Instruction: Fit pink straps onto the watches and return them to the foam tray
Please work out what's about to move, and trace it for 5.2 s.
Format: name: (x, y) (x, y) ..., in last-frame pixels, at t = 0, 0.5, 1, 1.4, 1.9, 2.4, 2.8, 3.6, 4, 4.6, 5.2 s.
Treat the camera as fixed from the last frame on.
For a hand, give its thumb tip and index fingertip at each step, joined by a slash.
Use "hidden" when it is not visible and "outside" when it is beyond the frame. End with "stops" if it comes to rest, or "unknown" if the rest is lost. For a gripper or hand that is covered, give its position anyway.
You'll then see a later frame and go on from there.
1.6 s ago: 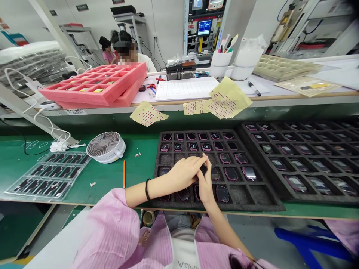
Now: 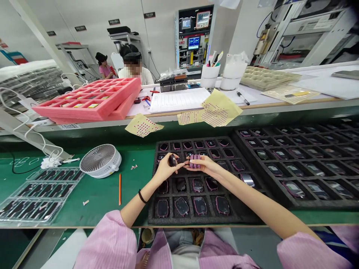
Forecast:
pink smartwatch body: (172, 161) (176, 165) (174, 166) (174, 165) (174, 166) (164, 166) (163, 167) (168, 168) hidden hidden hidden
pink smartwatch body: (192, 161) (190, 168) (192, 170) (192, 170) (192, 169) (191, 167) (190, 165) (190, 163) (187, 165) (176, 165) (184, 167)
pink smartwatch body: (195, 161) (194, 166) (194, 167) (194, 167) (195, 166) (194, 166) (194, 166) (194, 164) (194, 167) stops
pink smartwatch body: (199, 161) (198, 165) (197, 166) (197, 166) (198, 165) (197, 165) (198, 166) (198, 165) (197, 167) (206, 166) hidden
left hand: (186, 165)/(179, 159) (180, 161)/(181, 159) (179, 163)/(181, 158) (178, 163)/(181, 158) (179, 164)/(181, 157) (169, 168)/(168, 158) (167, 168)/(167, 158) (173, 171)/(170, 157) (197, 175)/(198, 160) (185, 172)/(188, 161) (178, 170)/(179, 159)
right hand: (190, 162)/(187, 159) (189, 167)/(187, 163) (189, 169)/(187, 164) (189, 170)/(187, 165) (189, 169)/(187, 163) (189, 169)/(187, 164) (189, 169)/(187, 164) (190, 169)/(187, 163) (192, 164)/(189, 163) (201, 156)/(198, 148) (202, 165)/(196, 153)

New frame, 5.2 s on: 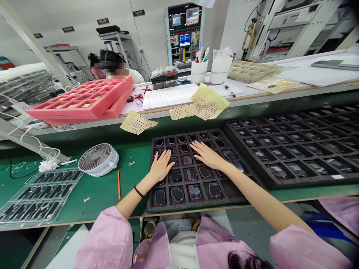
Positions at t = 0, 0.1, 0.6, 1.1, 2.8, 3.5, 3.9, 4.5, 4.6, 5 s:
pink smartwatch body: (215, 156) (215, 156) (215, 156) (216, 154) (179, 169) (177, 179) (179, 174) (178, 177) stops
pink smartwatch body: (229, 154) (229, 154) (229, 154) (229, 154) (184, 167) (179, 177) (182, 172) (181, 175) stops
left hand: (173, 163)/(174, 153) (174, 163)/(173, 151) (187, 159)/(190, 152) (213, 159)/(220, 153) (183, 173)/(184, 157) (131, 166)/(134, 163) (133, 164)/(135, 163) (169, 181)/(173, 182) (169, 181)/(175, 182) (170, 185)/(175, 186)
right hand: (195, 157)/(189, 146) (196, 158)/(190, 147) (200, 170)/(195, 158) (209, 186)/(202, 171) (187, 178)/(192, 157) (177, 174)/(174, 168) (180, 169)/(177, 166) (178, 168)/(173, 168) (178, 169)/(172, 168) (176, 170)/(172, 169)

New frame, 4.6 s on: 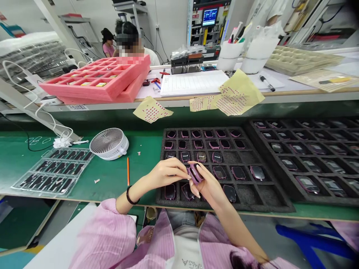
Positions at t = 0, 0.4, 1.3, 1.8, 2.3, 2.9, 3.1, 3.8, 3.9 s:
pink smartwatch body: (194, 176) (192, 175) (181, 183) (188, 177) (191, 177) (190, 184) (189, 183) (203, 170) (203, 170)
pink smartwatch body: (197, 173) (195, 173) (184, 180) (191, 174) (193, 174) (192, 180) (192, 180) (207, 168) (207, 169)
left hand: (187, 179)/(191, 180) (186, 182)/(191, 183) (158, 160)/(156, 156) (141, 155)/(139, 155) (185, 181)/(188, 180) (187, 186)/(189, 188) (187, 185)/(188, 181) (204, 179)/(208, 159) (199, 174)/(207, 161)
right hand: (196, 166)/(188, 164) (194, 167)/(187, 164) (181, 175)/(177, 166) (190, 170)/(183, 162) (190, 168)/(180, 163) (187, 174)/(179, 171) (187, 175)/(181, 174) (202, 165)/(202, 154) (198, 168)/(202, 153)

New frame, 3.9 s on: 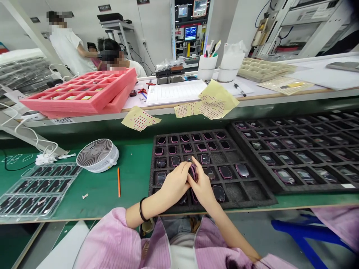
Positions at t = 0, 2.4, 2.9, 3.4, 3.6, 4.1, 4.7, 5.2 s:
pink smartwatch body: (191, 173) (191, 180) (193, 179) (214, 166) (224, 160) (221, 153) (219, 155) (218, 157)
pink smartwatch body: (195, 172) (195, 179) (197, 179) (223, 166) (234, 160) (234, 151) (232, 153) (233, 149)
right hand: (186, 172)/(189, 157) (191, 183)/(188, 175) (192, 183)/(189, 175) (211, 175)/(208, 168) (225, 163)/(221, 157) (226, 154)/(221, 150) (226, 156)/(220, 151) (231, 146)/(226, 144)

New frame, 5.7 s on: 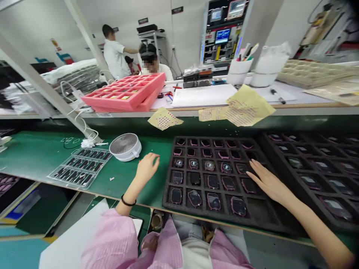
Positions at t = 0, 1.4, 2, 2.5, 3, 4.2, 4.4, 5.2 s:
orange pry stick: hidden (163, 154) (163, 155) (161, 152) (152, 154) (169, 153) stops
pink smartwatch body: (181, 141) (169, 147) (170, 149) (172, 149) (184, 134) (170, 140) stops
pink smartwatch body: (193, 142) hidden hidden hidden hidden (176, 146) stops
left hand: (159, 159)/(160, 158) (163, 153)/(166, 160) (165, 154)/(169, 164) (163, 151)/(166, 160) (158, 155)/(156, 160) (171, 152)/(174, 160) stops
right hand: (249, 173)/(246, 163) (164, 142)/(167, 144) (165, 141)/(170, 148) (167, 142)/(172, 149) (180, 132)/(181, 132) (172, 140)/(174, 144) stops

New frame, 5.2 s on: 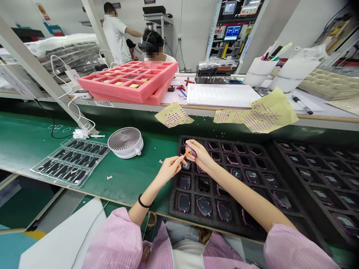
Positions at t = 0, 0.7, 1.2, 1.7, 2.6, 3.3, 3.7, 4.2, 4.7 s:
orange pry stick: (183, 156) (185, 157) (185, 156) (163, 153) (166, 162) (193, 157) (194, 157) (192, 157) (165, 157)
pink smartwatch body: (191, 150) (193, 152) (194, 152) (197, 148) (200, 143) stops
pink smartwatch body: (213, 145) (213, 145) (213, 145) (213, 145) (214, 144) (201, 151) (201, 153) (201, 153) (214, 138)
left hand: (185, 156)/(186, 166) (187, 157)/(188, 166) (186, 155)/(186, 165) (170, 154)/(166, 163) (168, 163)/(168, 166) (194, 157)/(194, 167) (196, 158)/(195, 168) (193, 156)/(194, 168) (170, 159)/(166, 165)
right hand: (186, 143)/(188, 145) (187, 142)/(192, 150) (189, 143)/(192, 152) unknown

